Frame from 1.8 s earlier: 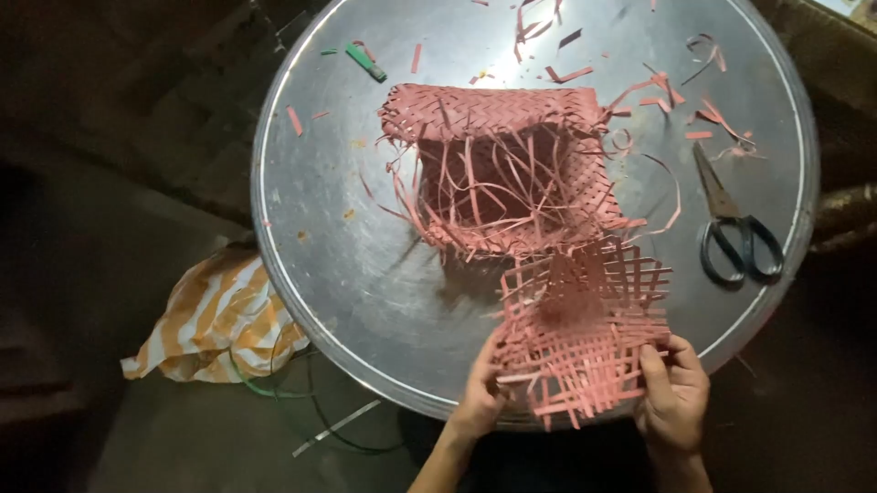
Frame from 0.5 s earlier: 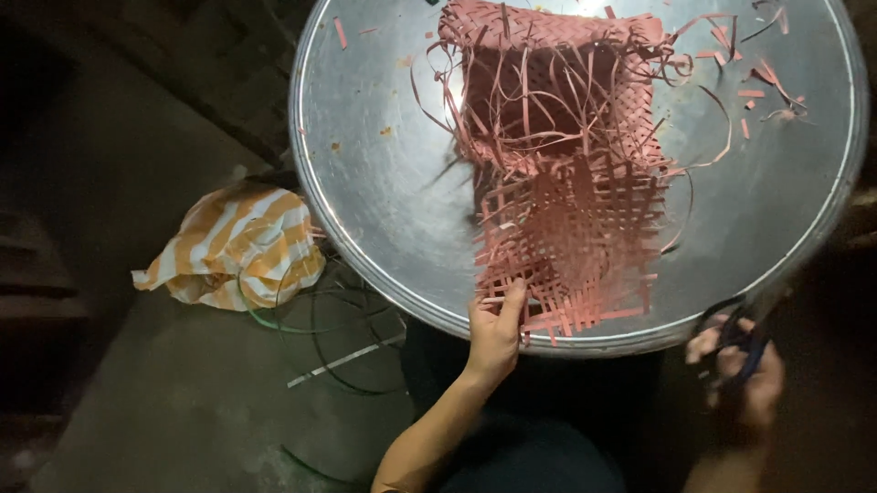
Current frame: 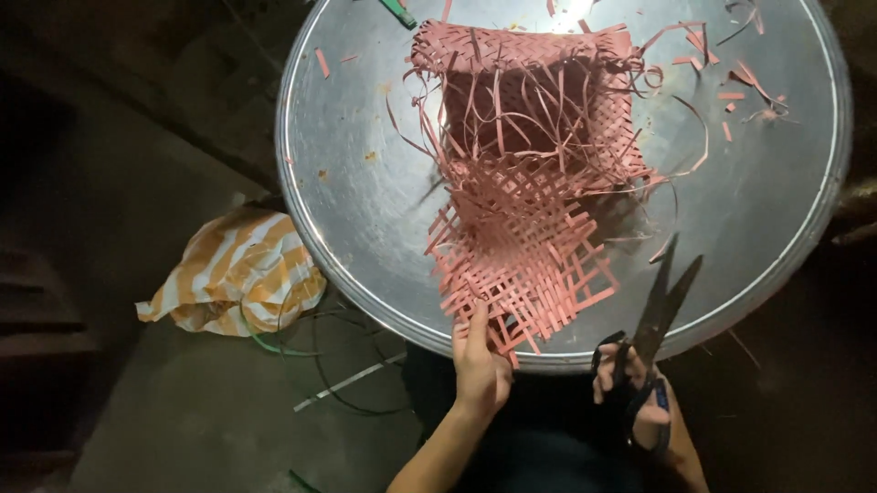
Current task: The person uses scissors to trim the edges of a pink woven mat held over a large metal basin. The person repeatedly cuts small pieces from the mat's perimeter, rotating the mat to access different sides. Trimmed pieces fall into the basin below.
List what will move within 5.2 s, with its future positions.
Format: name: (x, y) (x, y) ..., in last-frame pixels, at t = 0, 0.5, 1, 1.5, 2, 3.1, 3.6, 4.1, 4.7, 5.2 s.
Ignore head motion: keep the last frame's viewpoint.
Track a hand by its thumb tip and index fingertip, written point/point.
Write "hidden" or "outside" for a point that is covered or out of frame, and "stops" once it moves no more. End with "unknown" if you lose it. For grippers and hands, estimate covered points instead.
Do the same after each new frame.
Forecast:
small pink woven mat: (518, 255) (527, 273) (530, 278) (510, 271) (513, 278) (513, 289) (522, 295) (523, 296) (538, 283) (509, 279)
large dark-handled scissors: (645, 349) (619, 364) (622, 365) (611, 355) (616, 356) (601, 363) (601, 368) (603, 368) (613, 363) (581, 362)
left hand: (479, 307)/(480, 313) (493, 331)/(505, 318) (503, 338)/(497, 311) (484, 323)/(496, 323) (471, 320)/(455, 359) (474, 322)/(464, 363) (474, 329)/(475, 323) (476, 331)/(479, 322) (426, 344)/(461, 302) (532, 346)/(529, 317)
right hand: (667, 419)/(628, 348) (623, 416)/(585, 371) (611, 406)/(592, 378) (600, 393)/(587, 380) (633, 401)/(587, 360) (591, 389)/(581, 387) (609, 398)/(577, 377) (600, 395)/(581, 383) (614, 391)/(581, 372) (578, 396)/(560, 391)

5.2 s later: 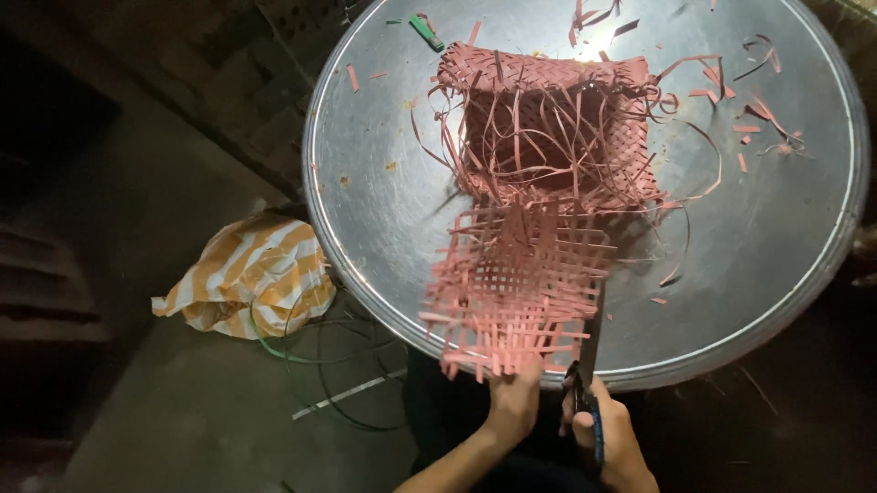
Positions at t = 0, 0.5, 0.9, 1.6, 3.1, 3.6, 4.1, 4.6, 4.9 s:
small pink woven mat: (518, 289) (479, 282) (511, 302) (506, 303) (516, 306) (525, 318) (515, 313) (516, 323) (508, 313)
large dark-handled scissors: (585, 375) (574, 381) (589, 379) (584, 376) (605, 366) (612, 369) (608, 368) stops
left hand: (537, 357)/(536, 329) (483, 329)/(473, 314) (510, 352)/(518, 343) (512, 357)/(509, 344) (504, 352)/(501, 385) (503, 357)/(512, 335) (491, 349)/(499, 328) (482, 358)/(493, 331) (477, 336)/(492, 308)
right hand: (580, 410)/(563, 407) (590, 423)/(551, 386) (587, 415)/(566, 397) (568, 404)/(565, 396) (589, 389)/(582, 394) (625, 395)/(583, 373) (596, 391)/(588, 396) (616, 400)/(586, 397) (595, 397)/(582, 404)

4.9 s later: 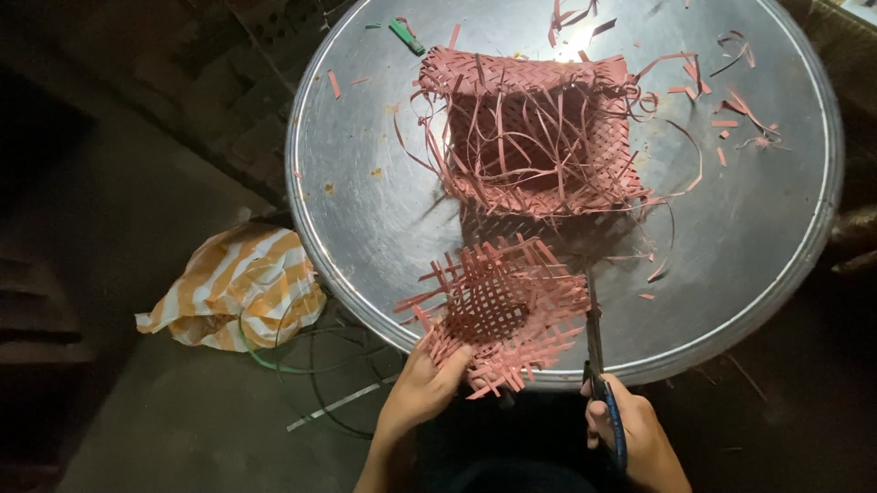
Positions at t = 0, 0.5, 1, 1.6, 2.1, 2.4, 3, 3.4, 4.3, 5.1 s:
small pink woven mat: (499, 315) (489, 304) (540, 343) (504, 290) (506, 286) (507, 295) (502, 302) (499, 301) (503, 306) (507, 322)
large dark-handled scissors: (596, 370) (608, 369) (687, 350) (654, 359) (595, 385) (588, 388) (586, 382) (586, 377) (598, 370) (593, 376)
left hand: (469, 340)/(483, 311) (456, 330)/(461, 325) (444, 301)/(506, 311) (492, 329)/(497, 323) (485, 316)/(495, 313) (489, 322)/(498, 308) (487, 332)/(500, 313) (484, 332)/(501, 328) (488, 337)/(502, 324) (479, 338)/(491, 322)
right hand: (589, 395)/(576, 402) (616, 402)/(583, 389) (606, 369)/(622, 369) (624, 391)/(603, 347) (626, 439)/(564, 386) (610, 433)/(563, 383) (600, 411)/(585, 382) (595, 419)/(562, 403) (586, 408)/(575, 400) (595, 413)/(571, 402)

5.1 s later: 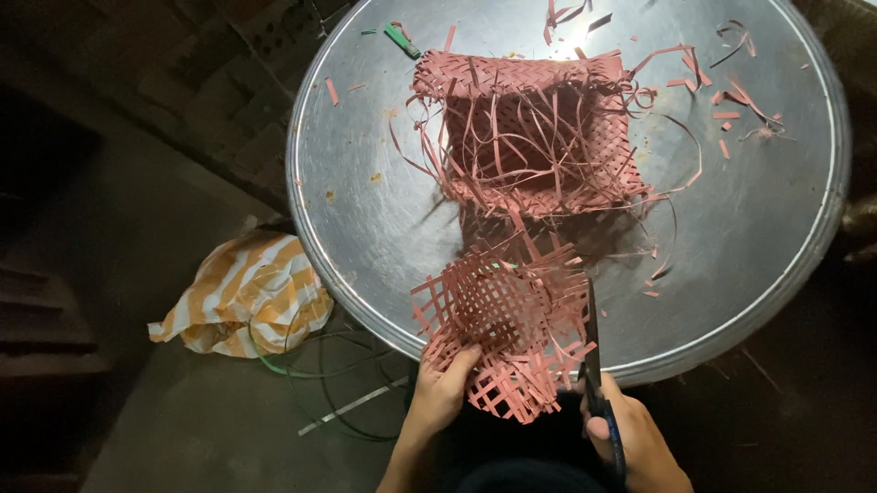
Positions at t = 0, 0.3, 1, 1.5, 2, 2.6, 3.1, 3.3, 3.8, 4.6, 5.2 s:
small pink woven mat: (504, 325) (497, 323) (501, 354) (494, 349) (487, 341) (496, 361) (481, 355) (482, 355) (486, 357) (483, 362) (508, 238)
large dark-handled scissors: (593, 377) (593, 373) (612, 382) (610, 387) (613, 383) (607, 391) (595, 392) (595, 390) (591, 392) (597, 396) (658, 368)
left hand: (477, 342)/(489, 325) (471, 339)/(485, 327) (463, 353)/(466, 358) (447, 345)/(446, 353) (446, 333)/(446, 334) (453, 343)/(426, 340) (442, 333)/(414, 325) (443, 332)/(418, 324) (453, 330)/(425, 321) (463, 319)/(434, 321) (489, 281)/(488, 263)
right hand: (596, 414)/(573, 403) (592, 414)/(576, 401) (635, 413)/(600, 408) (619, 437)/(601, 414) (624, 433)/(596, 406) (619, 434)/(592, 417) (596, 441)/(593, 422) (598, 443)/(581, 418) (601, 433)/(578, 431) (625, 453)/(590, 409) (664, 402)/(611, 377)

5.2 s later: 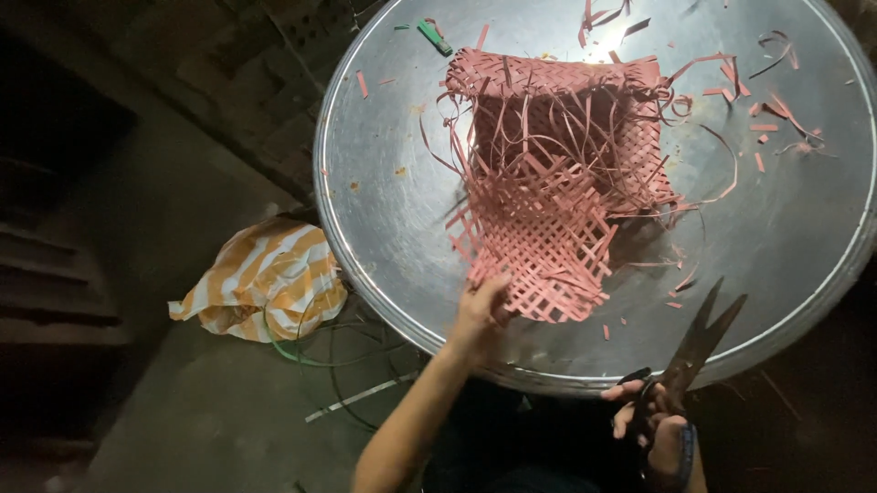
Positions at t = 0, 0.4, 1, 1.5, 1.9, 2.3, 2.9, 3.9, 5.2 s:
small pink woven mat: (532, 240) (579, 311) (605, 317) (550, 281) (545, 283) (535, 292) (529, 289) (517, 297) (520, 303)
large dark-handled scissors: (677, 381) (711, 374) (738, 381) (682, 385) (634, 378) (629, 377) (621, 376) (620, 368) (633, 373)
left hand: (509, 281)/(510, 263) (524, 317)/(507, 338) (527, 385)/(548, 309) (531, 318)/(533, 331) (520, 309)/(518, 330) (511, 316)/(511, 309) (507, 312)/(501, 344) (490, 351)/(498, 338) (490, 322)/(497, 332)
right hand: (682, 416)/(627, 386) (700, 379)/(680, 362) (656, 366)/(655, 361) (656, 405)/(629, 359) (655, 413)/(599, 379) (652, 407)/(599, 368) (610, 401)/(599, 402) (604, 399)/(607, 407) (622, 407)/(603, 400)

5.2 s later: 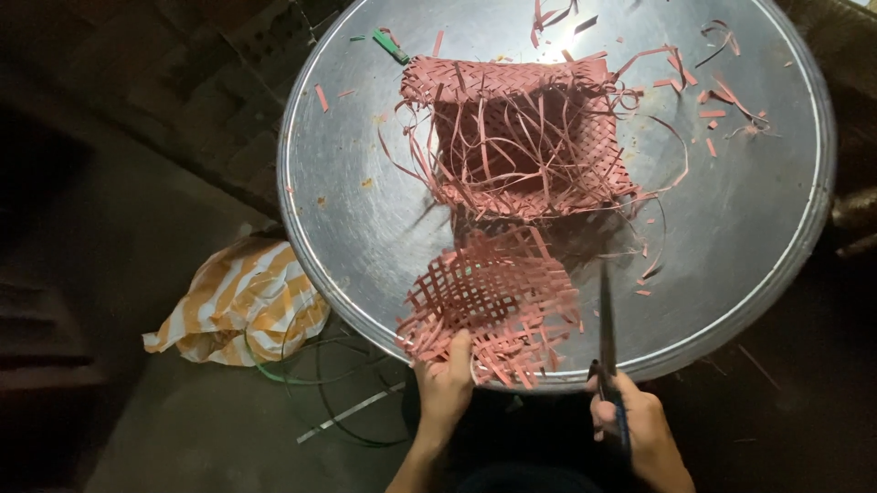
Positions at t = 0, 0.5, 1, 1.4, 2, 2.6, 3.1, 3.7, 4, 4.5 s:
small pink woven mat: (491, 307) (494, 301) (556, 345) (565, 309) (503, 271) (502, 285) (504, 292) (506, 296) (501, 294) (512, 299)
large dark-handled scissors: (608, 364) (621, 363) (680, 351) (676, 351) (589, 375) (590, 361) (588, 369) (594, 359) stops
left hand: (463, 329)/(470, 338) (462, 321)/(449, 350) (477, 335)/(503, 307) (542, 365)/(542, 352) (490, 320)/(482, 298) (492, 333)/(474, 314) (492, 341)/(468, 325) (494, 340)/(485, 321) (488, 341)/(472, 321) (489, 346)/(475, 334)
right hand: (600, 399)/(583, 393) (626, 390)/(592, 383) (615, 365)/(631, 403) (601, 361)/(619, 363) (600, 403)/(558, 367) (577, 389)/(566, 389) (596, 402)/(561, 381) (582, 391)/(580, 392) (604, 396)/(571, 371) (604, 392)/(578, 381)

